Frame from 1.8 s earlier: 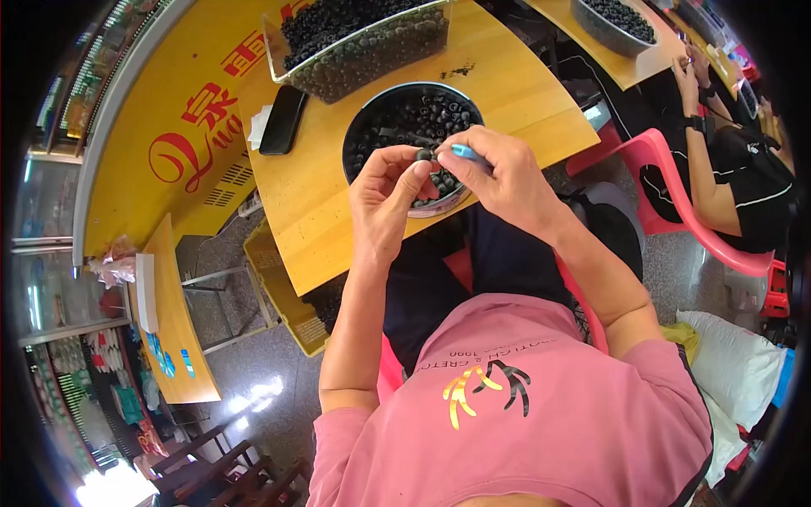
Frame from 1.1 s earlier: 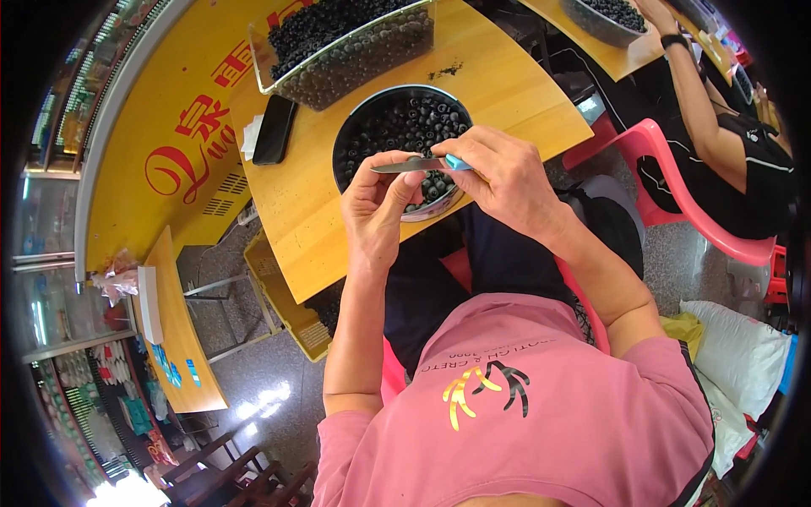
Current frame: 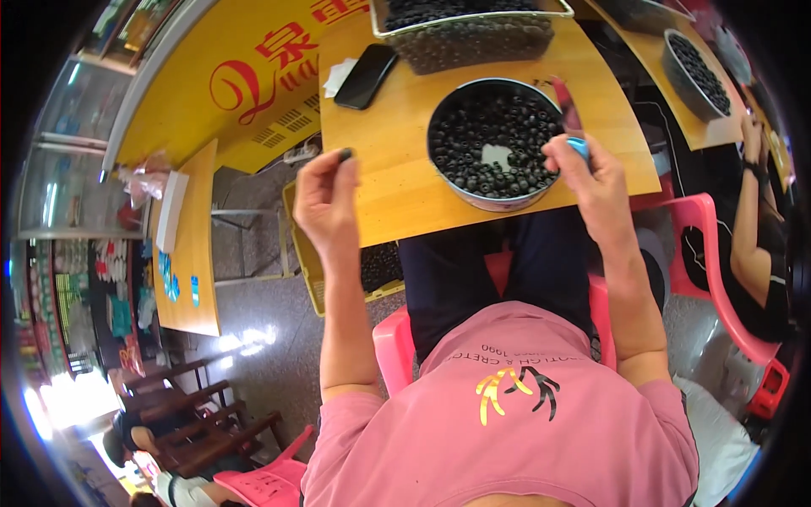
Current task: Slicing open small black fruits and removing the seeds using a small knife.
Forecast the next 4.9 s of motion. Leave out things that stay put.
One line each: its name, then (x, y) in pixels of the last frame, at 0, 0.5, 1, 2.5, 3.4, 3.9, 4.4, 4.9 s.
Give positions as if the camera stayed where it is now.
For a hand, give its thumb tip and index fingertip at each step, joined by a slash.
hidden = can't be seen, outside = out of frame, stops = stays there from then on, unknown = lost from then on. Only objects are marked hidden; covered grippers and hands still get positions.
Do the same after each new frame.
small knife with blue handle: (574, 131) (575, 134) (587, 141) (552, 134) (534, 157) (534, 156) (550, 140) (520, 162)
small black fruit: hidden hidden hidden (519, 156) (513, 145) (518, 145) (519, 159) (503, 164)
left hand: (352, 162)/(340, 154) (456, 148)/(456, 139) (511, 155)/(503, 143) (523, 171)/(518, 153) (510, 154)/(505, 138) (514, 158)/(509, 144) (521, 174)/(519, 155) (503, 176)/(498, 158)
right hand: (557, 143)/(547, 146) (564, 148)/(556, 140) (577, 154)/(568, 155) (536, 148)/(521, 138) (543, 163)/(546, 145) (547, 162)/(548, 140) (533, 162)/(538, 172) (527, 172)/(527, 160)

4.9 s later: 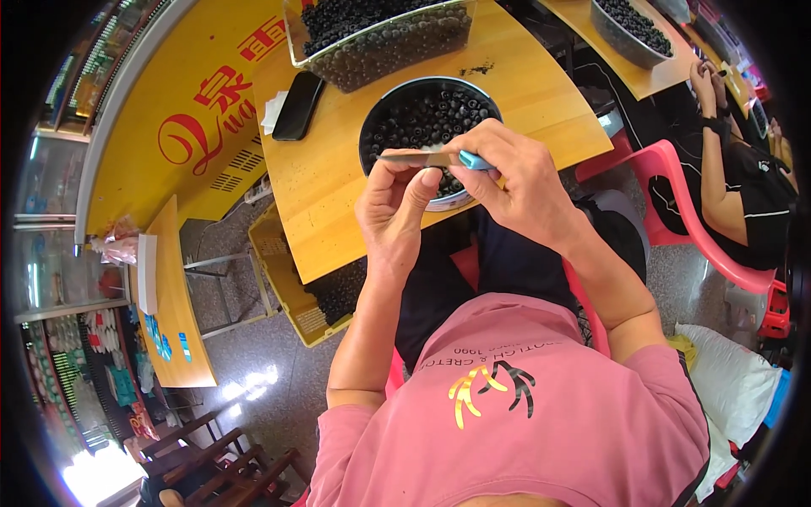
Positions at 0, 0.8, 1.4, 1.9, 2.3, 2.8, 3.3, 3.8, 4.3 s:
small knife with blue handle: (451, 158) (458, 160) (462, 136) (450, 150) (512, 113) (540, 128) (505, 117) (489, 114) (490, 114)
small black fruit: (435, 165) (433, 155) (440, 166) (343, 228) hidden hidden hidden hidden hidden
small black fruit: hidden hidden hidden hidden hidden hidden (453, 130) (452, 144) (454, 147)
left hand: (437, 176)/(429, 159) (436, 172)/(428, 155) (444, 177)/(440, 161) (345, 237)/(333, 228) (276, 240)/(266, 233) (443, 162)/(437, 157) (451, 140)/(451, 122) (454, 157)/(444, 128) (458, 159)/(450, 146)
right hand: (459, 166)/(459, 155) (480, 161)/(463, 136) (448, 165)/(453, 168) (440, 178)/(434, 183) (495, 134)/(485, 134) (525, 143)/(513, 143) (493, 137)/(483, 134) (469, 135)/(462, 141) (466, 134)/(460, 139)

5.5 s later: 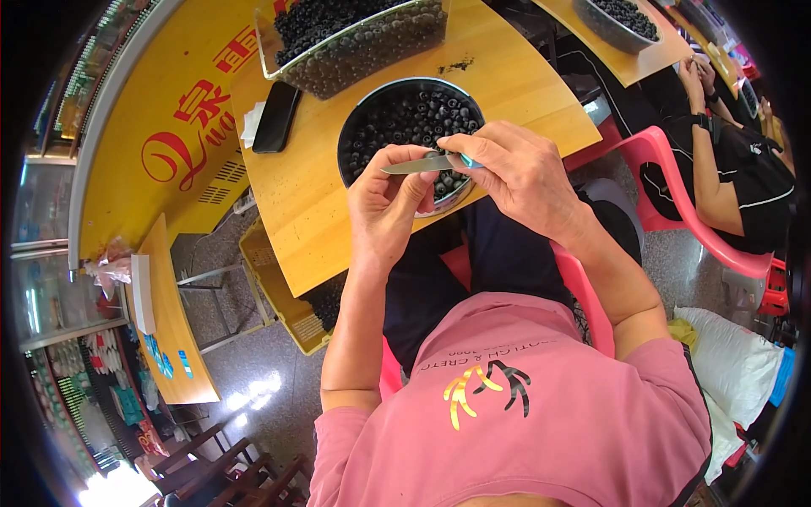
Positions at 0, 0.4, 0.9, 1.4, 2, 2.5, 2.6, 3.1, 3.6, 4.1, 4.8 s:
small knife with blue handle: (450, 162) (462, 130) (442, 145) (531, 107) (540, 129) (490, 137) (476, 135) (468, 126) (460, 127) (451, 132) (452, 156)
small black fruit: (432, 156) (430, 164) (422, 184) hidden hidden hidden hidden hidden hidden hidden hidden
small black fruit: hidden hidden hidden hidden hidden (426, 135) (434, 140) (433, 152) (429, 159) (425, 161) (424, 168)
left hand: (430, 166)/(429, 155) (429, 174)/(426, 163) (423, 197)/(412, 181) (257, 271)/(247, 263) (426, 180)/(423, 169) (428, 144)/(422, 124) (433, 152)/(423, 129) (428, 166)/(417, 148) (434, 174)/(430, 155) (427, 174)/(423, 157) (424, 175)/(418, 163)
right hand: (470, 161)/(455, 141) (464, 143)/(463, 138) (427, 165)/(424, 174) (520, 107)/(497, 106) (534, 136)/(510, 136) (486, 143)/(464, 149) (472, 143)/(451, 152) (451, 145)/(442, 150) (445, 157)/(444, 153) (449, 156)/(448, 154) (472, 158)/(458, 140)

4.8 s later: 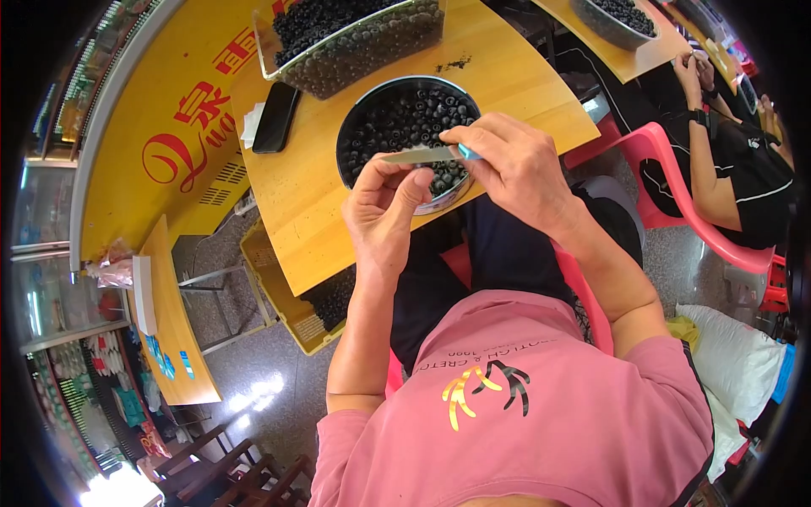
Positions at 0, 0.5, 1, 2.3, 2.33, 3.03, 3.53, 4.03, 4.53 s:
small knife with blue handle: (450, 153) (472, 132) (477, 127) (470, 115) (471, 114) (460, 118) (441, 155) (437, 161) (446, 132)
small black fruit: hidden hidden hidden (431, 152) (432, 150) (426, 150) (419, 153) (420, 157) (417, 166)
left hand: (422, 173)/(416, 160) (264, 214)/(270, 207) (273, 224)/(269, 216) (429, 164)/(423, 121) (429, 163)/(421, 121) (433, 164)/(423, 147) (422, 164)/(417, 151) (420, 170)/(414, 156) (421, 178)/(416, 162)
right hand: (469, 155)/(456, 137) (477, 145)/(474, 134) (483, 140)/(479, 129) (446, 136)/(436, 136) (447, 137)/(436, 136) (437, 138)/(428, 131) (448, 156)/(444, 136) (450, 160)/(441, 139) (430, 162)/(438, 163)

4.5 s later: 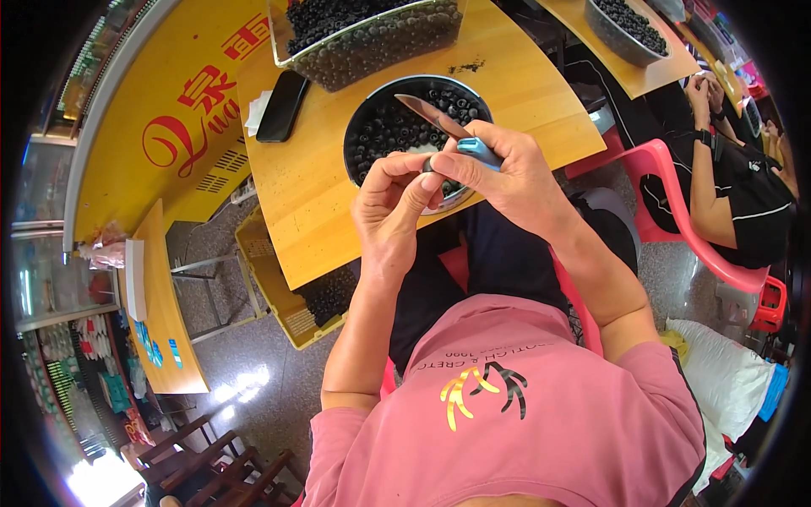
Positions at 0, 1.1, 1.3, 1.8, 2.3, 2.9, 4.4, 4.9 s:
small knife with blue handle: (460, 134) (533, 116) (533, 114) (523, 121) (506, 128) (469, 134) (448, 161) (459, 134)
small black fruit: (428, 166) (216, 182) hidden hidden hidden hidden hidden hidden
left hand: (431, 178)/(427, 162) (221, 184)/(219, 183) (223, 231)/(216, 230) (398, 176)/(396, 168) (417, 173)/(419, 162) (441, 168)/(431, 147) (428, 169)/(426, 154) (425, 177)/(423, 165)
right hand: (443, 162)/(450, 164) (512, 129)/(502, 130) (513, 126)/(504, 125) (509, 134)/(501, 138) (497, 142)/(487, 147) (456, 143)/(446, 167) (458, 164)/(453, 147) (457, 153)/(456, 139)

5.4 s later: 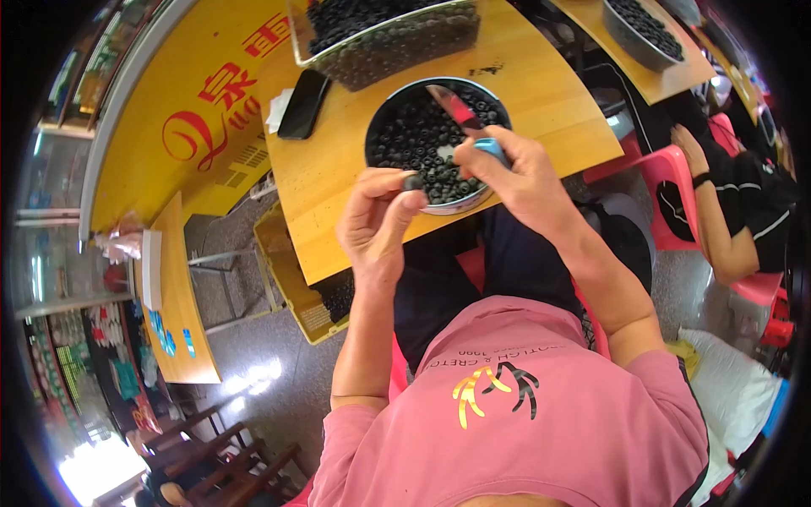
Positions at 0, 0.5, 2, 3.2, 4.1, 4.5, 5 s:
small knife with blue handle: (476, 133) (530, 114) (488, 129) (478, 132) (468, 144) (480, 138) (546, 124)
small black fruit: hidden hidden (457, 148) (448, 160) (441, 169) (317, 226) hidden
left hand: (411, 196)/(402, 182) (268, 246)/(255, 242) (456, 163)/(452, 143) (450, 172)/(441, 158) (445, 179)/(434, 166) (325, 231)/(314, 225) (327, 213)/(324, 206)
right hand: (464, 155)/(464, 156) (513, 124)/(507, 126) (468, 150)/(462, 145) (462, 150)/(456, 155) (451, 160)/(449, 168) (463, 158)/(458, 167) (529, 132)/(518, 141)

